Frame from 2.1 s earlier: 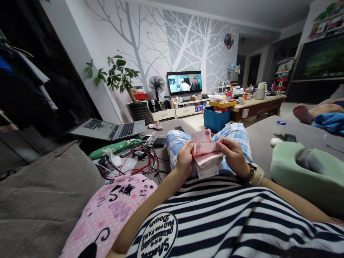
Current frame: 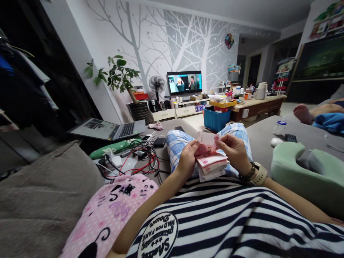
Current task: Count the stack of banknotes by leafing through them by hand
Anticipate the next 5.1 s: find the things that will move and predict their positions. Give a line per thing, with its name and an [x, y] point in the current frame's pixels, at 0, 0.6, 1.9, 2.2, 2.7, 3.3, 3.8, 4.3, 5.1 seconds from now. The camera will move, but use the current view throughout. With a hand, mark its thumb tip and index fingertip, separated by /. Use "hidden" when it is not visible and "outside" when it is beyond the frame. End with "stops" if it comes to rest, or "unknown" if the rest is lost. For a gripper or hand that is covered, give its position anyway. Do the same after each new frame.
stack of banknotes: [210, 158] [204, 157] [202, 152] [199, 153] [192, 150] [192, 149] [192, 149] [193, 150] [195, 150]
left hand: [201, 142]/[202, 144] [188, 135]/[197, 142] [205, 148]/[211, 146] [201, 148]/[208, 142] [193, 145]/[201, 137] [193, 145]/[201, 138] [194, 145]/[202, 138] [195, 145]/[203, 139] [197, 147]/[203, 142]
right hand: [215, 141]/[219, 146] [218, 151]/[210, 147] [205, 144]/[205, 139] [203, 149]/[207, 129] [198, 171]/[195, 160] [198, 171]/[194, 160] [196, 171]/[193, 161] [196, 173]/[193, 160] [198, 174]/[194, 160]

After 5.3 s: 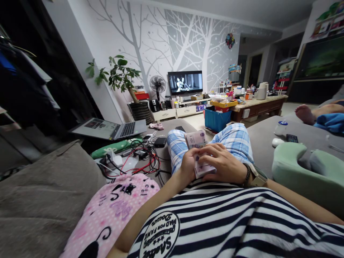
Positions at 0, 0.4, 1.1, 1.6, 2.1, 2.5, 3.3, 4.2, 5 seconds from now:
stack of banknotes: [200, 152] [198, 150] [196, 149] [197, 150] [204, 153] [206, 153] [215, 147] [222, 153] [222, 155]
right hand: [202, 179]/[199, 163] [209, 165]/[197, 157] [206, 164]/[204, 154] [206, 162]/[205, 147] [206, 141]/[203, 137] [206, 144]/[203, 140] [218, 146]/[214, 141] [222, 170]/[204, 145] [227, 163]/[206, 149]

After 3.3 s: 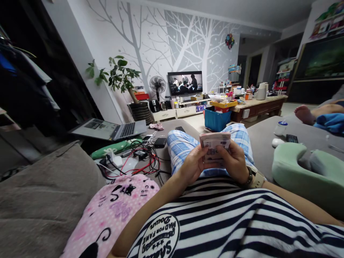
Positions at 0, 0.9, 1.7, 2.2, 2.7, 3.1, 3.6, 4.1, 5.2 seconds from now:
stack of banknotes: [215, 148] [222, 154] [222, 156] [225, 157] [224, 156] [222, 156] [210, 146] [206, 147] [206, 147]
left hand: [208, 148]/[214, 142] [217, 159]/[221, 155] [218, 160]/[223, 159] [221, 164]/[226, 160] [217, 158]/[220, 154] [218, 159]/[224, 155] [208, 148]/[213, 148] [203, 146]/[207, 143] [200, 145]/[207, 142]
right hand: [218, 147]/[214, 142] [222, 171]/[204, 146] [227, 164]/[206, 150] [229, 160]/[206, 150] [230, 149]/[206, 147] [228, 145]/[206, 147] [220, 141]/[212, 136] [214, 143]/[218, 144] [216, 143]/[221, 151]

